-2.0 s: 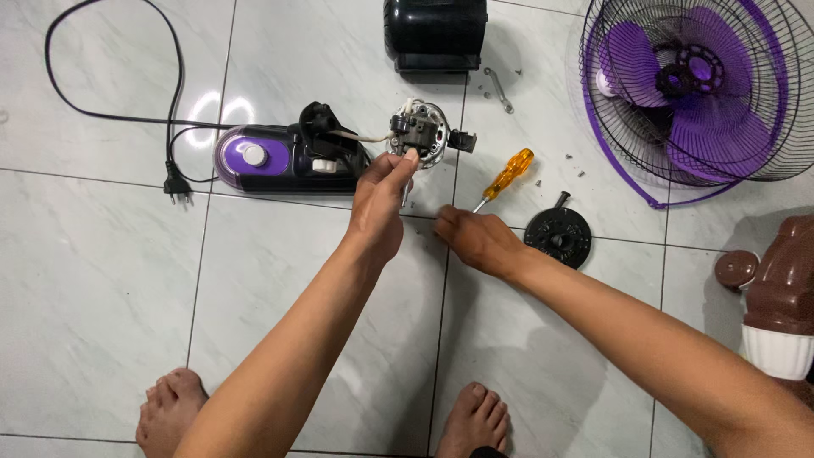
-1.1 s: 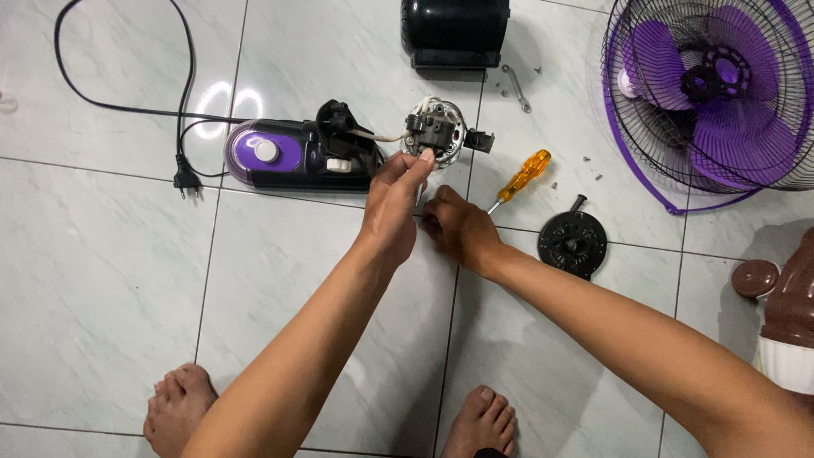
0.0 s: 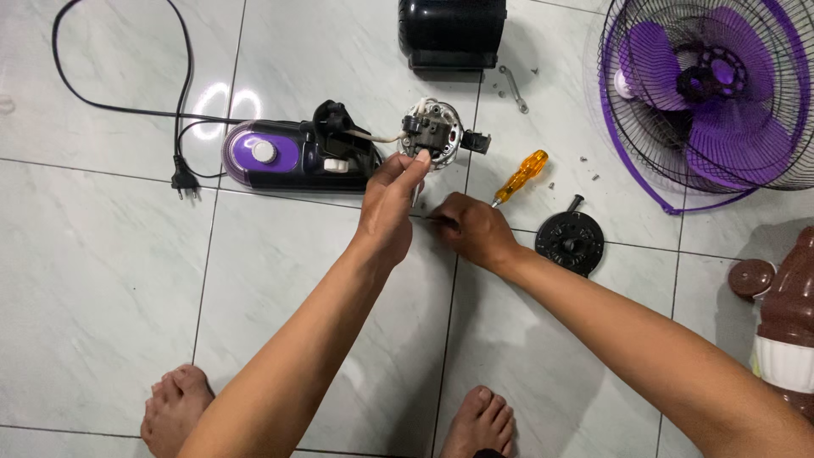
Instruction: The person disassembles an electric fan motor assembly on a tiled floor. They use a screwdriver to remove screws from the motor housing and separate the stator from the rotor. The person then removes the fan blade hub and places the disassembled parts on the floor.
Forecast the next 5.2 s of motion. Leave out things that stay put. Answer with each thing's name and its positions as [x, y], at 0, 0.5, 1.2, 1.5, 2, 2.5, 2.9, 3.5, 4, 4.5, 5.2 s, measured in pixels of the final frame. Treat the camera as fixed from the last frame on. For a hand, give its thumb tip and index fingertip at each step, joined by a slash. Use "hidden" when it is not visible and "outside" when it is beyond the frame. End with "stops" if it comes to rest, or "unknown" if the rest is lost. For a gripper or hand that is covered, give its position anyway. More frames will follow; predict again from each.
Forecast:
orange-handled screwdriver: [511, 186] [513, 189] [515, 184] [515, 184] [515, 184] [519, 185] [582, 112] [424, 105] [392, 143] [312, 163] [316, 177]
left hand: [426, 155]/[416, 177] [428, 162]/[422, 181] [427, 160]/[423, 181] [427, 159]/[425, 180] [427, 159]/[423, 180] [429, 168]/[426, 183] [436, 171]/[436, 183] [441, 169]/[443, 182] [442, 165]/[445, 181] [436, 160]/[441, 174] [435, 163]/[439, 174]
right hand: [447, 226]/[436, 217] [510, 180]/[565, 149] [450, 226]/[441, 211] [444, 225]/[435, 220] [471, 190]/[494, 168] [507, 194]/[540, 150] [579, 110]/[644, 64] [453, 115]/[519, 50] [439, 143]/[460, 105] [403, 148]/[415, 124] [417, 154]/[407, 150]

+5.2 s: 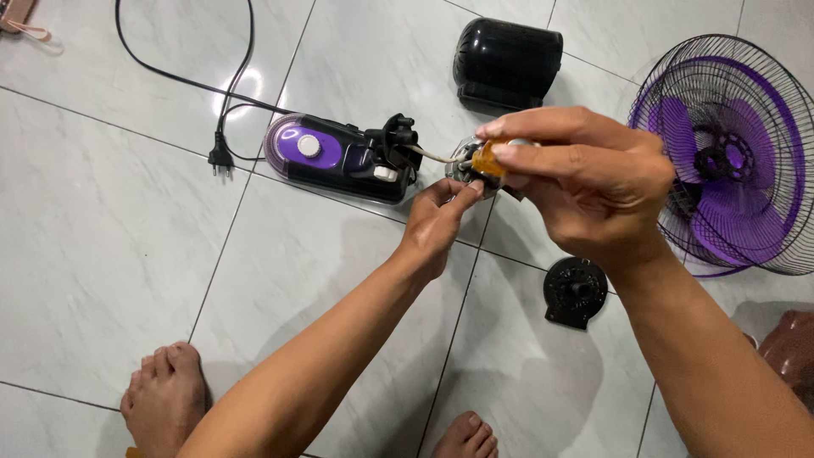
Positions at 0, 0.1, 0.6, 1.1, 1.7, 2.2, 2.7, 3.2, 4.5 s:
metal fan motor assembly: [473, 168] [477, 168] [475, 169] [475, 169] [479, 172] [481, 167] [480, 167] [481, 166] [489, 190]
orange-handled screwdriver: [490, 158] [497, 152] [512, 153] [521, 154] [522, 149] [532, 147] [550, 146] [559, 141] [805, 267]
left hand: [479, 186]/[477, 197] [480, 186]/[478, 199] [478, 189]/[477, 200] [480, 187]/[479, 199] [478, 187]/[477, 198] [480, 186]/[480, 198] [481, 186]/[480, 200] [483, 187]/[480, 199] [484, 202]/[479, 210]
right hand: [504, 167]/[502, 161] [507, 164]/[507, 156] [507, 162]/[510, 148] [514, 160]/[512, 149] [515, 143]/[509, 144] [517, 145]/[516, 147] [521, 157]/[528, 140] [535, 159]/[533, 139] [572, 178]/[575, 167]

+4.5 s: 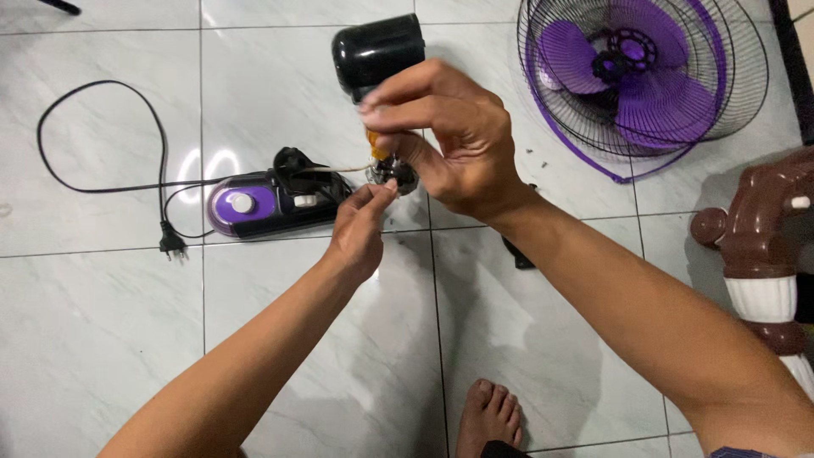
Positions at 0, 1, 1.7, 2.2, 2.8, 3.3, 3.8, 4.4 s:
metal fan motor assembly: [394, 173] [390, 164] [387, 159] [389, 161] [388, 157] [387, 159] stops
orange-handled screwdriver: [379, 141] [161, 73] hidden [398, 64] [493, 121] [390, 171] [420, 185] [335, 183]
right hand: [369, 137]/[360, 126] [381, 127]/[365, 106] [381, 124]/[400, 63] [483, 82]/[542, 48] [536, 131]/[592, 92] [461, 203]/[475, 175] [451, 196]/[471, 158] [429, 196]/[422, 137]

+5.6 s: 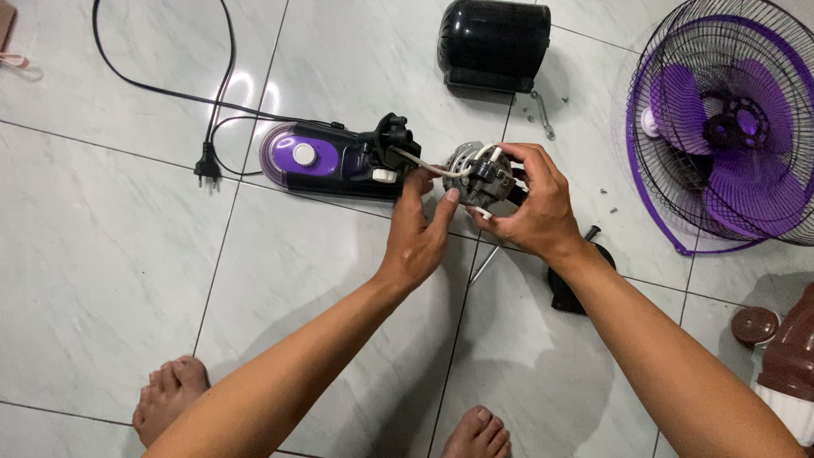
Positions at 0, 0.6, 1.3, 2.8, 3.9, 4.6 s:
left hand: [454, 191]/[444, 170] [447, 188]/[456, 179] [454, 182]/[451, 187] [456, 176]/[453, 173] [447, 182]/[452, 175] [449, 198]/[437, 188]

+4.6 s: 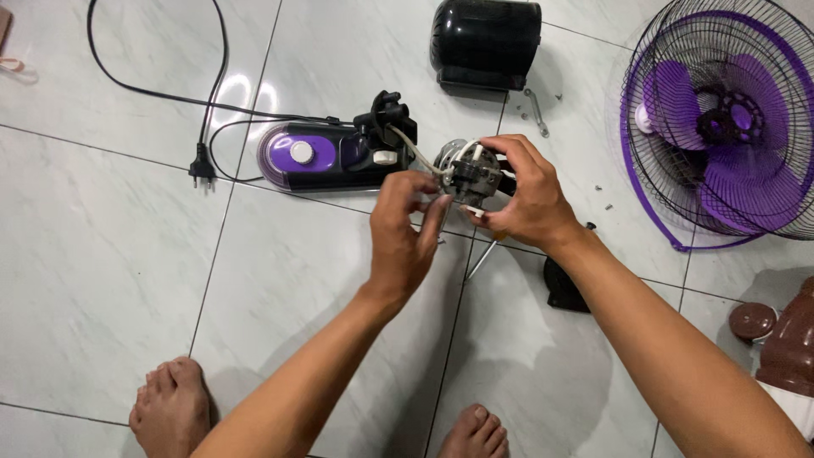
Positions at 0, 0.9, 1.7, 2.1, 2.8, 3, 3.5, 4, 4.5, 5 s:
left hand: [447, 195]/[435, 185] [451, 185]/[429, 184] [307, 240]/[315, 237] [338, 255]/[343, 254] [294, 324]/[308, 319] [340, 308]/[343, 300] [429, 253]/[430, 245] [409, 290]/[416, 260] [355, 348]/[363, 303] [445, 236]/[436, 217]

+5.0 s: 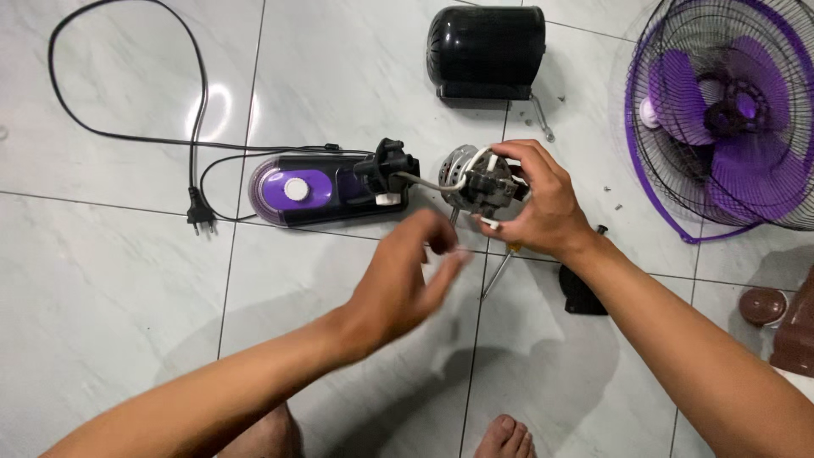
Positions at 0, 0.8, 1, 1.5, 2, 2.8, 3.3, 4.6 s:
left hand: [469, 251]/[457, 231] [438, 182]/[437, 184] [436, 179]/[434, 185] [434, 166]/[429, 176] [435, 179]/[433, 183] [437, 182]/[432, 188] [432, 170]/[425, 181] [433, 166]/[421, 178]

